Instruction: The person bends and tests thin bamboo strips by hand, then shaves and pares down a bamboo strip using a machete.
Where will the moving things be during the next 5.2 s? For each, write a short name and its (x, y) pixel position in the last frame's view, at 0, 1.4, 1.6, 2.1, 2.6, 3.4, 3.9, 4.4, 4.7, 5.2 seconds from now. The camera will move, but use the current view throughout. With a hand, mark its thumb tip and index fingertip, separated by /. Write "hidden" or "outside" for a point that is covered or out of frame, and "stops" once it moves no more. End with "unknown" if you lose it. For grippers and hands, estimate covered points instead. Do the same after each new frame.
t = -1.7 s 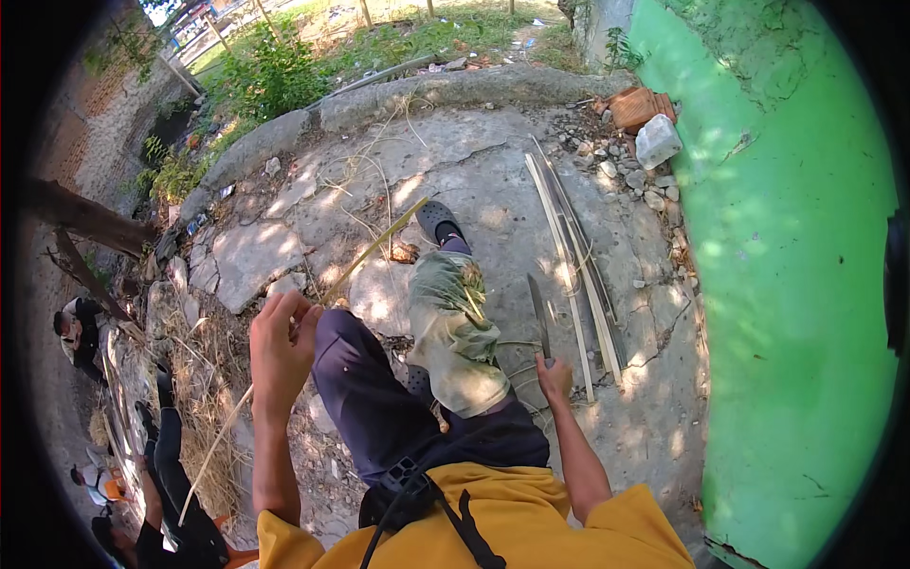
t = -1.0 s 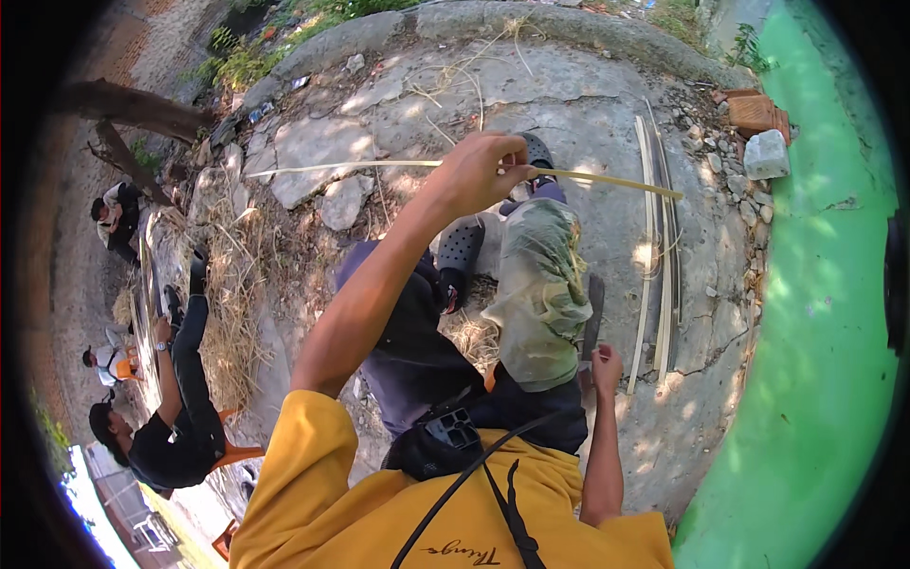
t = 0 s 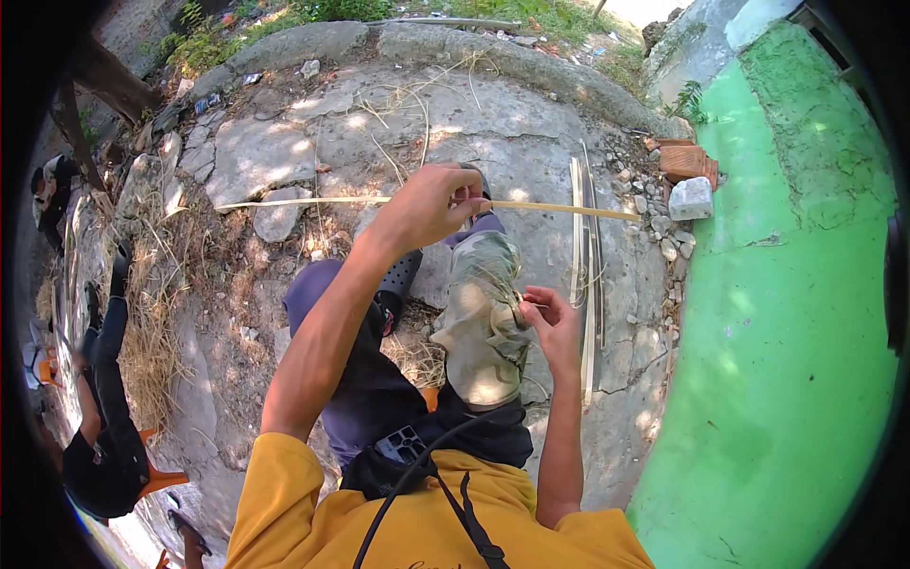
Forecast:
thin bamboo strip: (434, 201) (450, 200) (438, 200) (480, 216) (461, 203) (451, 187) (434, 201) (438, 214) (452, 230) (447, 321)
left hand: (487, 202)/(472, 195) (509, 226)/(491, 211) (511, 232)/(492, 219) (506, 238)/(494, 217) (505, 239)/(493, 217) (508, 241)/(499, 220) (507, 239)/(489, 224) (513, 247)/(491, 231) (519, 246)/(495, 231) (479, 306)/(452, 306)
right hand: (526, 301)/(529, 286) (609, 307)/(621, 312) (608, 306)/(617, 314) (608, 311)/(618, 308) (605, 315)/(615, 313) (594, 310)/(590, 311) (603, 314)/(608, 306) (608, 308)/(629, 297) (607, 302)/(625, 293) (515, 363)/(539, 361)

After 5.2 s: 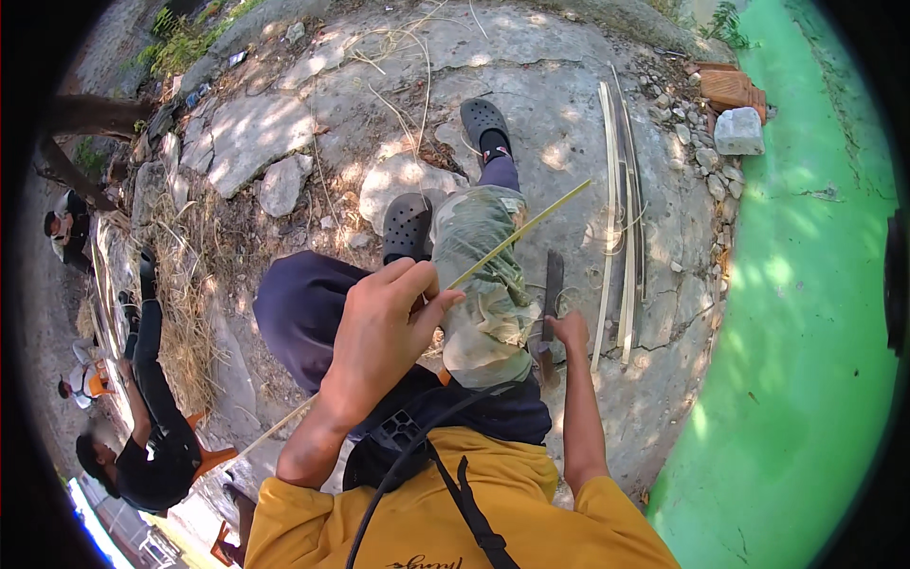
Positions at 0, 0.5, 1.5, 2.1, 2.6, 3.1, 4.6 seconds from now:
thin bamboo strip: (419, 313) (439, 314) (459, 318) (445, 326) (439, 322) (449, 312) (414, 313)
machete with wooden handle: (549, 313) (556, 296) (577, 243) (483, 247) (501, 233) (436, 256) (401, 275)
left hand: (459, 291)/(425, 295) (484, 288)/(458, 287) (497, 276)/(482, 262) (444, 333)/(438, 315) (449, 313)/(444, 316) (458, 304)/(446, 314) (431, 295)/(438, 318)
right hand: (545, 315)/(572, 310) (544, 347)/(559, 342) (578, 321)/(573, 325) (504, 302)/(530, 294) (523, 302)/(546, 298) (477, 315)/(507, 301) (438, 316)/(475, 301)

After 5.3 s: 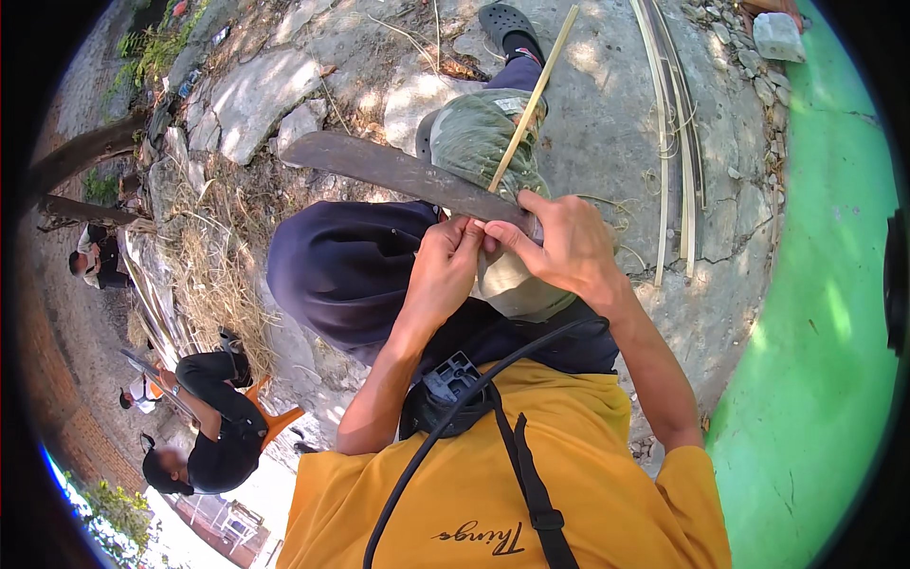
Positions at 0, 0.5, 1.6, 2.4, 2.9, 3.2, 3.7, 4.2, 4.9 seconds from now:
thin bamboo strip: (468, 235) (467, 235) (467, 235) (452, 261) (452, 272) (459, 253) (452, 228) (462, 217) (455, 210)
machete with wooden handle: (441, 188) (446, 186) (448, 183) (446, 171) (452, 170) (449, 176) (448, 156) (436, 165) (436, 169)
left hand: (478, 208)/(483, 243) (479, 211)/(481, 247) (480, 219)/(486, 248) (459, 247)/(461, 284) (464, 250)/(466, 288) (477, 228)/(486, 249) (468, 205)/(475, 237) (477, 192)/(486, 217) (467, 193)/(473, 226)
right hand: (486, 229)/(528, 219) (485, 230)/(524, 215) (488, 225)/(528, 211) (485, 214)/(528, 212) (492, 211)/(535, 215) (496, 224)/(532, 213) (494, 204)/(531, 200) (486, 208)/(526, 199) (487, 210)/(521, 204)

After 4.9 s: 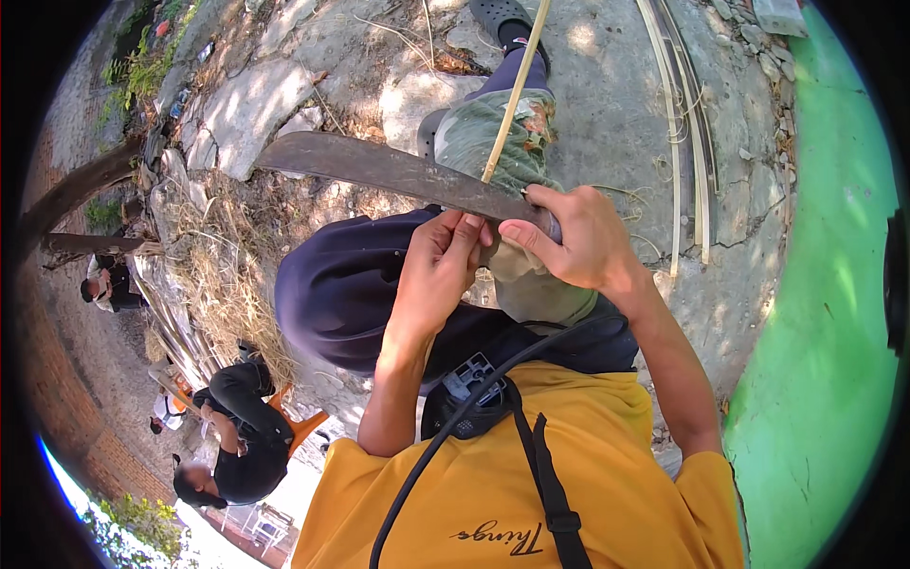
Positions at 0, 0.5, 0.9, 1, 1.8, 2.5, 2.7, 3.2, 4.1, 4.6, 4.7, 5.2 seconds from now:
thin bamboo strip: (465, 228) (460, 254) (462, 259) (463, 245) (464, 250) (470, 234) (469, 231) (467, 234) (470, 244) (460, 263) (460, 263) (461, 251)
machete with wooden handle: (441, 185) (444, 184) (444, 181) (436, 205) (444, 183) (443, 184) (440, 186) (445, 184) (457, 164) (438, 196) stops
left hand: (476, 209)/(485, 243) (470, 232)/(479, 264) (471, 238)/(480, 268) (477, 217)/(486, 239) (476, 224)/(485, 234) (477, 221)/(483, 217) (476, 221)/(483, 219) (474, 218)/(481, 211) (477, 225)/(484, 237) (469, 239)/(474, 261) (468, 239)/(475, 261) (470, 213)/(479, 246)

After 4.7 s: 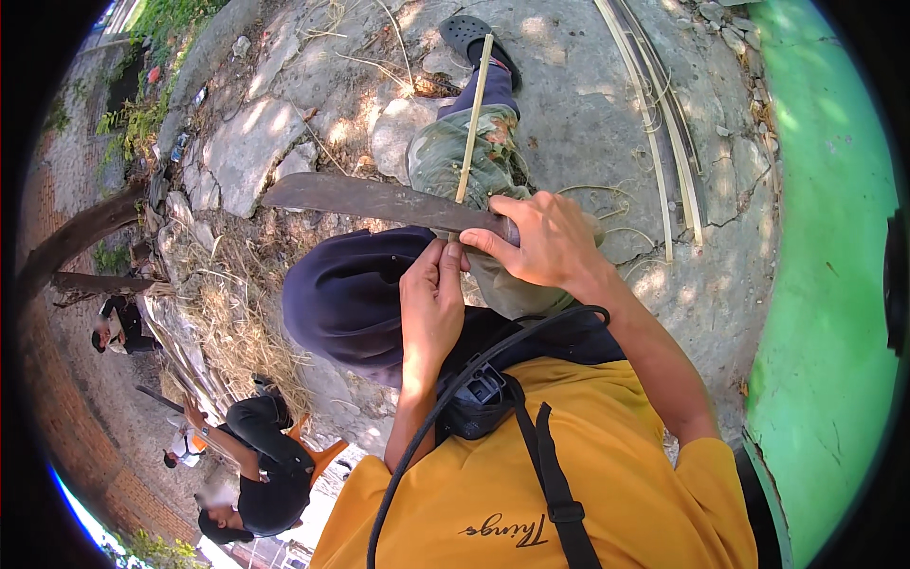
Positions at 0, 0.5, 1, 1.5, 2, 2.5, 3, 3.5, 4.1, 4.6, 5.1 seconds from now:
thin bamboo strip: (448, 266) (447, 255) (457, 262) (453, 253) (452, 250) (462, 280) (451, 273) (436, 275) (481, 303) (486, 309) (493, 325)
machete with wooden handle: (422, 209) (422, 210) (426, 178) (426, 202) (428, 201) (432, 166) (426, 180) (555, 116) (683, 184) (692, 180) (709, 192)
left hand: (452, 243)/(462, 263) (452, 219)/(464, 248) (461, 232)/(472, 252) (458, 225)/(472, 238) (459, 220)/(472, 233) (468, 245)/(475, 271) (453, 251)/(470, 270) (438, 271)/(437, 264) (477, 301)/(483, 288) (472, 310)/(476, 300) (489, 322)/(485, 317)
right hand: (466, 237)/(501, 214) (471, 234)/(505, 209) (473, 222)/(506, 207) (470, 229)/(507, 217) (472, 233)/(508, 218) (476, 210)/(506, 204) (475, 211)/(503, 196) (540, 210)/(564, 219) (655, 182)/(660, 191) (654, 201)/(663, 204) (677, 214)/(679, 213)

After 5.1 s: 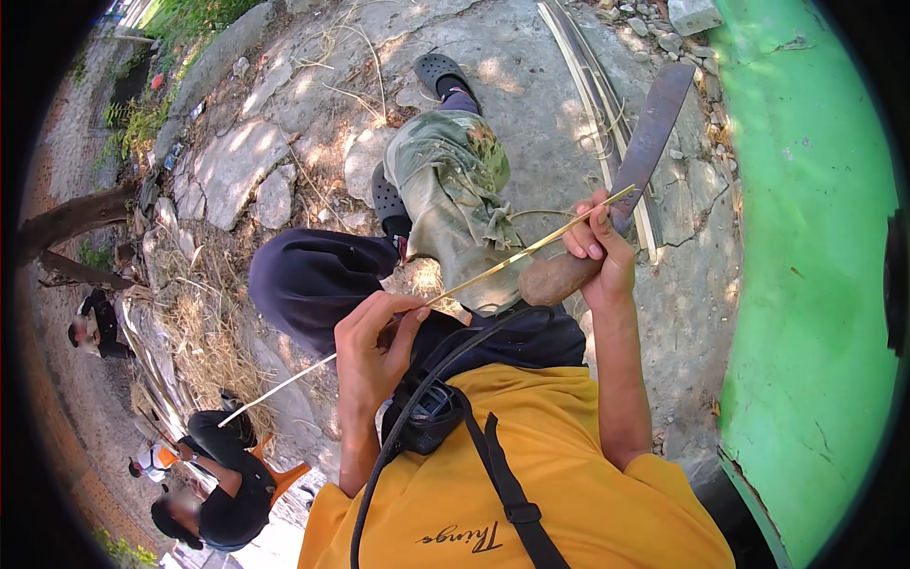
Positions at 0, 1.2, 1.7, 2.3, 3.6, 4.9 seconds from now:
thin bamboo strip: (424, 306) (414, 300) (432, 282) (431, 303) (404, 273) (391, 313)
machete with wooden handle: (630, 182) (620, 171) (619, 167) (624, 164) (411, 199) (400, 210)
left hand: (422, 306)/(417, 300) (430, 298)/(417, 286) (454, 275)/(451, 265) (458, 280)/(447, 273) (432, 219)/(426, 215) (410, 269)/(404, 279)
right hand: (599, 204)/(603, 206) (576, 192)/(582, 203) (586, 201)/(575, 184) (581, 191)/(587, 194) (459, 236)/(488, 232) (440, 243)/(469, 231)

